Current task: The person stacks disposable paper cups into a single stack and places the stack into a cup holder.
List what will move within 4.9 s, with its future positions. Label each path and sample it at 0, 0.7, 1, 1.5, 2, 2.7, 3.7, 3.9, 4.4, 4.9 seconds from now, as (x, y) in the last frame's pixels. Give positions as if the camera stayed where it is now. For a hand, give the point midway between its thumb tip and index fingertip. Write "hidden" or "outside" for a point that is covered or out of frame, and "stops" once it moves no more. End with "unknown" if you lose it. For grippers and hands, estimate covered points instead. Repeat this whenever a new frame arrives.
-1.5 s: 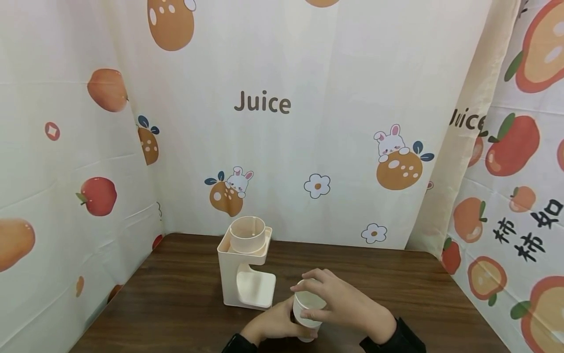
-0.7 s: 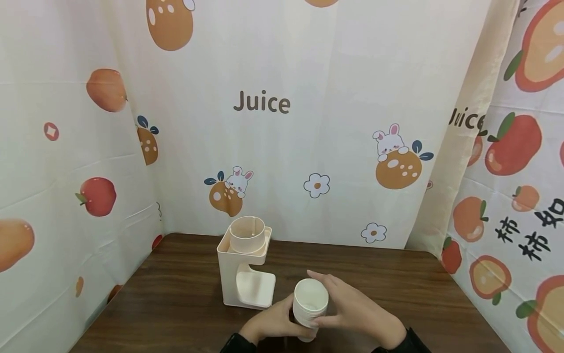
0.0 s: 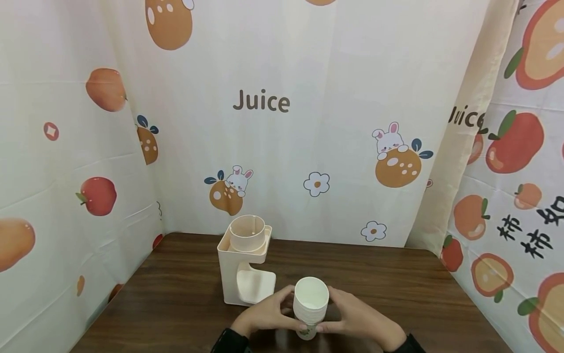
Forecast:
stack of white paper cups: (309, 308) (310, 308) (310, 304) (309, 296) (310, 282) (306, 265) (271, 224) (265, 217) (253, 200) (248, 204)
left hand: (306, 311) (307, 311) (307, 306) (306, 298) (307, 286) (303, 266) (264, 224) (258, 218) (246, 200) (243, 205)
right hand: (316, 310) (313, 314) (313, 310) (315, 302) (317, 288) (315, 264) (279, 218) (273, 211) (261, 198) (255, 206)

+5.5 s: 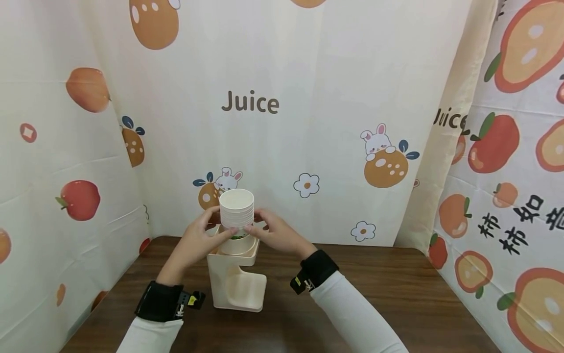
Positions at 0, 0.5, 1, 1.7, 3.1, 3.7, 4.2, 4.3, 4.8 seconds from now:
left hand: (231, 220) (230, 226) (230, 230) (228, 221) (229, 228) (228, 228) (227, 227) (227, 228) (222, 236)
right hand: (243, 221) (242, 228) (242, 227) (242, 221) (242, 226) (243, 227) (243, 226) (244, 226) (250, 233)

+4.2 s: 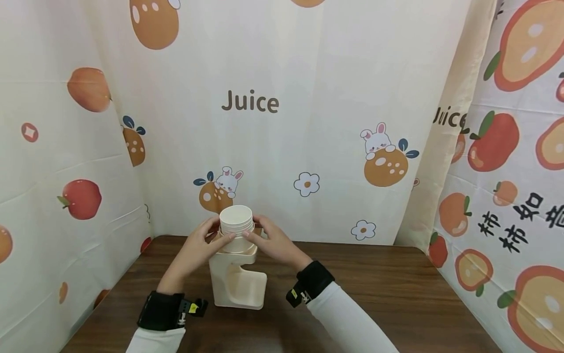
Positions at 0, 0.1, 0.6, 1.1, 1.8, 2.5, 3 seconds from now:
left hand: (228, 226) (228, 226) (222, 235) (225, 247) (249, 267) (286, 286) (299, 292)
right hand: (243, 225) (244, 225) (250, 232) (254, 244) (278, 259) (306, 274) (316, 280)

